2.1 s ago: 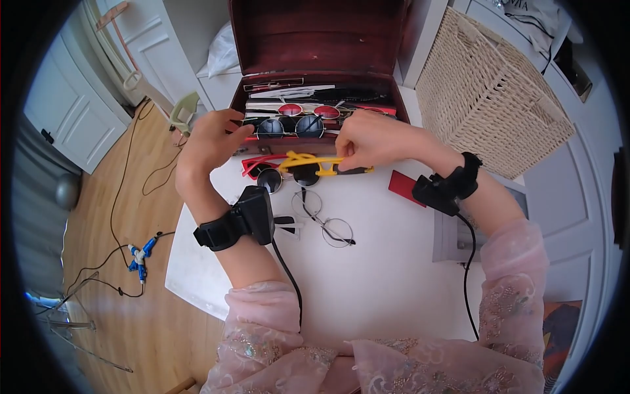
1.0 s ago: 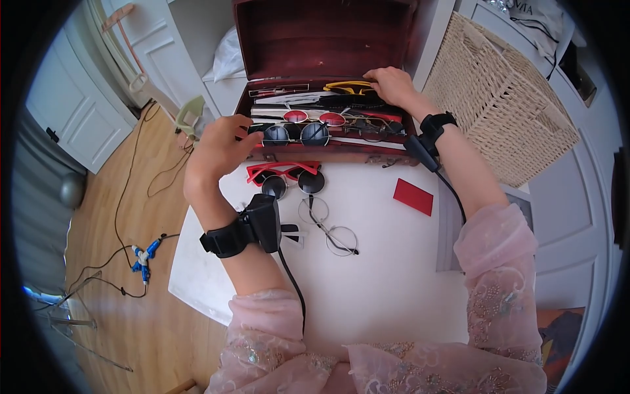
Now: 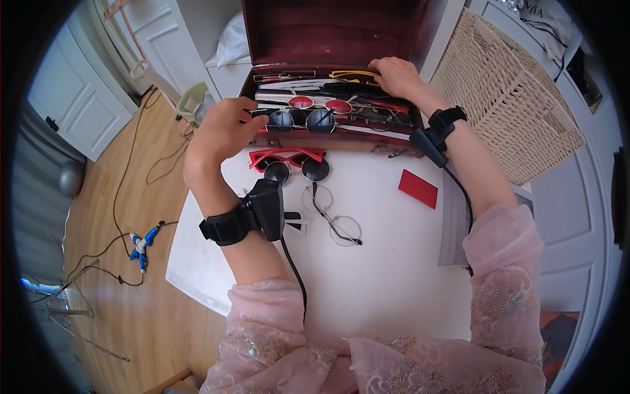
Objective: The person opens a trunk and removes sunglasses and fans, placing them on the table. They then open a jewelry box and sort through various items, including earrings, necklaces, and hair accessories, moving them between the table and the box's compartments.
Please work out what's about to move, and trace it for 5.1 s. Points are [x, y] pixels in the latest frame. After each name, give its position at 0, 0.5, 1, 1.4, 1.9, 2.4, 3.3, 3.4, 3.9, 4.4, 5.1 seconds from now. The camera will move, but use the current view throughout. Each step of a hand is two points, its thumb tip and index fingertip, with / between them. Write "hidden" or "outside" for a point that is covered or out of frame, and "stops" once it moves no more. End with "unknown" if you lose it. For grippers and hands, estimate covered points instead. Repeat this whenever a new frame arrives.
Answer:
round clear wire-rimmed glasses: [331, 216] [331, 216] [331, 217] [334, 219] [369, 96] [370, 111] stops
white-framed sunglasses: [293, 222] [293, 222] [293, 222] [293, 222] [293, 222] [293, 222] [291, 200] [291, 197] [289, 179] [268, 103] [257, 124]
left hand: [263, 120]/[252, 109] [264, 119]/[253, 109] [264, 119]/[252, 109] [264, 119]/[251, 108] [262, 120]/[250, 109] [256, 120]/[246, 112] [247, 122]/[236, 112] [246, 121]/[236, 112] [238, 121]/[228, 113] stops
right hand: [378, 78]/[372, 70] [328, 204]/[337, 191] [344, 225]/[354, 216] [356, 221]/[360, 215] [382, 106]/[385, 103] [375, 109]/[376, 106] [293, 220]/[292, 212] [293, 220]/[291, 216] [327, 172]/[325, 162] [292, 100]/[288, 94] [287, 128]/[285, 126]

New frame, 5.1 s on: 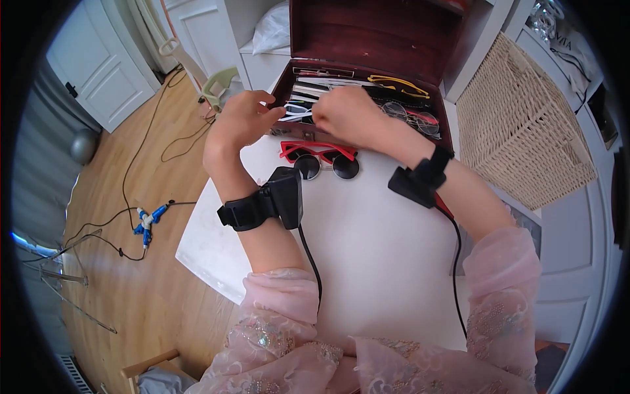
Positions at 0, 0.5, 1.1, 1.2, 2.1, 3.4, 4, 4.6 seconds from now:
white-framed sunglasses: [305, 112] [322, 110] stops
round black sunglasses: [327, 166] [323, 177] [357, 115] [366, 85] [362, 75] [331, 88] [332, 83] hidden
left hand: [281, 112]/[269, 102] [282, 111]/[271, 102] [285, 110]/[273, 101] [286, 110]/[273, 101] [290, 110]/[277, 101] [295, 109]/[281, 101] stops
right hand: [325, 122]/[323, 121] [337, 174]/[336, 174] [376, 125]/[378, 119] [382, 98]/[382, 93] [364, 77]/[366, 70] [335, 89]/[333, 84] [331, 75]/[326, 74] [339, 137]/[339, 133]

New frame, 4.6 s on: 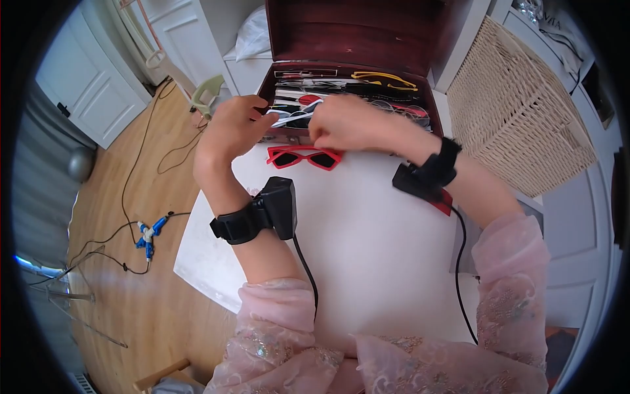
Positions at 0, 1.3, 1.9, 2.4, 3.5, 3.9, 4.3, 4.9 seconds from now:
red cat-eye sunglasses: [305, 157] [298, 167] [313, 188] [386, 111] [316, 94] stops
right hand: [323, 139]/[323, 135] [327, 162]/[319, 150] [331, 174]/[330, 172] [391, 106]/[400, 98] [316, 84]/[317, 74] [371, 82]/[367, 74] [389, 96]/[378, 82] [404, 126]/[402, 112]

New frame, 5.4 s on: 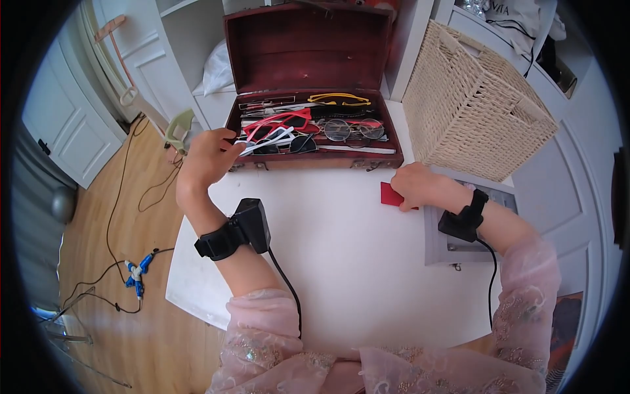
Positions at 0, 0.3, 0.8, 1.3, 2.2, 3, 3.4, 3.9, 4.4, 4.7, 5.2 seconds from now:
flat red rectangular pouch: [396, 195] [395, 188] [350, 130] [356, 131] [356, 131] [356, 131] hidden hidden hidden hidden hidden
brown trunk with dark red lining: [311, 106] [311, 106] [311, 106] [309, 100] [306, 94] [311, 107] [312, 117] stops
left hand: [242, 145]/[231, 135] [242, 145]/[230, 135] [242, 145]/[231, 135] [242, 147]/[231, 137] [247, 144]/[237, 135] [318, 109]/[329, 122] [306, 151]/[316, 157] [316, 179]/[318, 189] [387, 237]/[377, 233] [446, 270]/[457, 249] [456, 269]/[459, 266]
right hand: [405, 208]/[409, 192] [407, 183]/[407, 179] [363, 133]/[371, 127] [362, 26]/outside [381, 42]/[377, 32] [383, 112]/[381, 105] [432, 149]/[441, 137] [492, 203]/[499, 190] [492, 267]/[494, 253] [488, 271]/[490, 259] [487, 274]/[491, 261]

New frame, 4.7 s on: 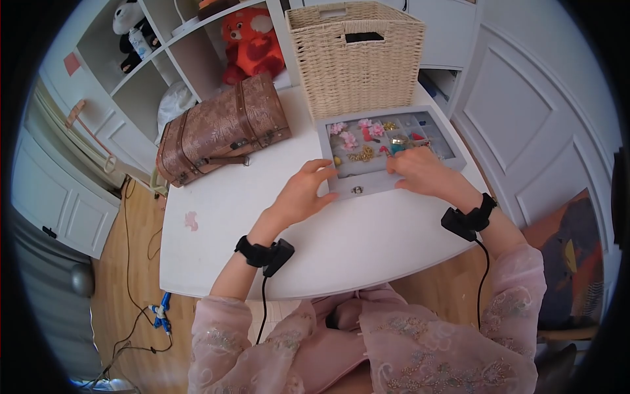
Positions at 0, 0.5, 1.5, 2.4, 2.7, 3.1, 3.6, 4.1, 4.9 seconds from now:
gray jewelry box with glass lid: [390, 150] [389, 147] [393, 142] [384, 136] stops
left hand: [334, 194]/[336, 173] [356, 193]/[357, 189] [345, 110]/[342, 103] [324, 51]/[323, 47] [316, 63]/[317, 44] [323, 76]/[319, 51] [334, 89]/[332, 84] [338, 133]/[342, 128] [338, 129]/[344, 122]
right hand: [402, 186]/[396, 173] [403, 190]/[399, 175] [436, 129]/[433, 99] [423, 111]/[429, 76] [429, 116]/[434, 83] [427, 120]/[431, 90] [424, 122]/[426, 95] [423, 124]/[425, 98] [419, 127]/[419, 103]

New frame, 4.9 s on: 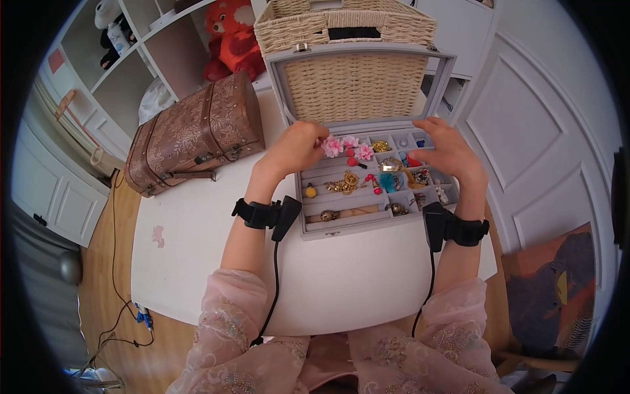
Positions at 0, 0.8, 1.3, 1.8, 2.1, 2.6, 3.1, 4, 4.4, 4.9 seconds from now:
pink flower hair ornament: [330, 148] [284, 123] [285, 162] [263, 187] stops
small yellow ball ornament: [310, 192] [310, 192] [310, 192] [310, 192] [310, 192] [310, 193] [308, 189] [286, 177] [284, 178] [282, 188]
left hand: [315, 149]/[323, 140] [289, 130]/[283, 119] [275, 161]/[279, 156] [297, 169]/[300, 164] [310, 192]/[313, 181] [309, 192]/[314, 181] [303, 175]/[310, 175] [279, 167]/[288, 163] [281, 176]/[284, 167] [279, 180]/[283, 177]

